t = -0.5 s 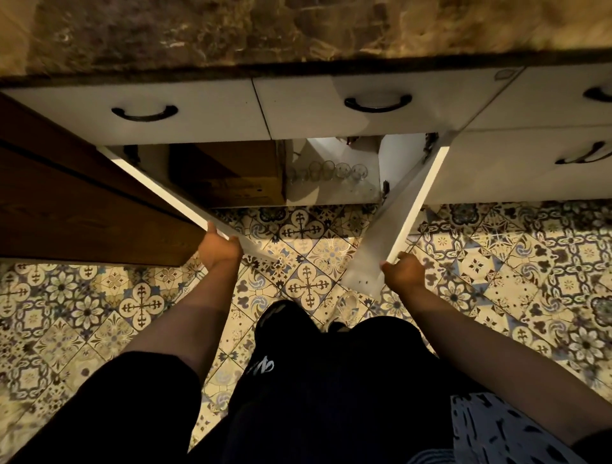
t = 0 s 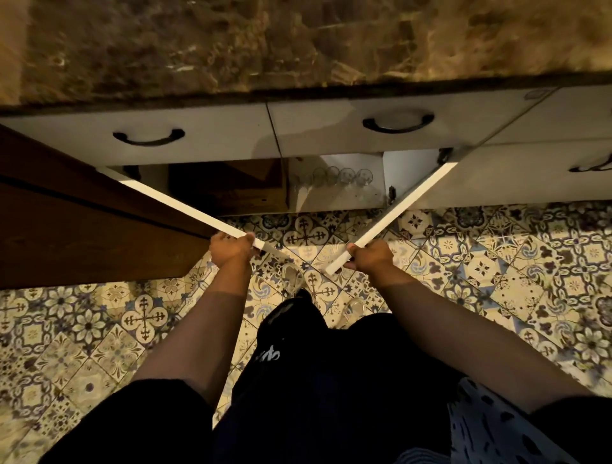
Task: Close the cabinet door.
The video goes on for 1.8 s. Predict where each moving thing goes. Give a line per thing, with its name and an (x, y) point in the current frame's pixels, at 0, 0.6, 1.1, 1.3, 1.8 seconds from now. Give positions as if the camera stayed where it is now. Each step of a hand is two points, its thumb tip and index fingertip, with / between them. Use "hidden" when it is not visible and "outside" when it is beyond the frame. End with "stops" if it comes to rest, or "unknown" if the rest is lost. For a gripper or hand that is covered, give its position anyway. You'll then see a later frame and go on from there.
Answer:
white cabinet door: (191, 212) (193, 186) (198, 171) (205, 171) hidden
white cabinet door: (392, 216) (361, 187) (345, 172) (337, 168) hidden
left hand: (254, 235)/(234, 236) (266, 197)/(256, 204) (257, 184)/(257, 183) (256, 182)/(256, 175) (269, 161)/(259, 156)
right hand: (346, 247)/(352, 249) (318, 199)/(325, 205) (316, 181)/(315, 183) (311, 181)/(311, 174) (308, 183)/(306, 169)

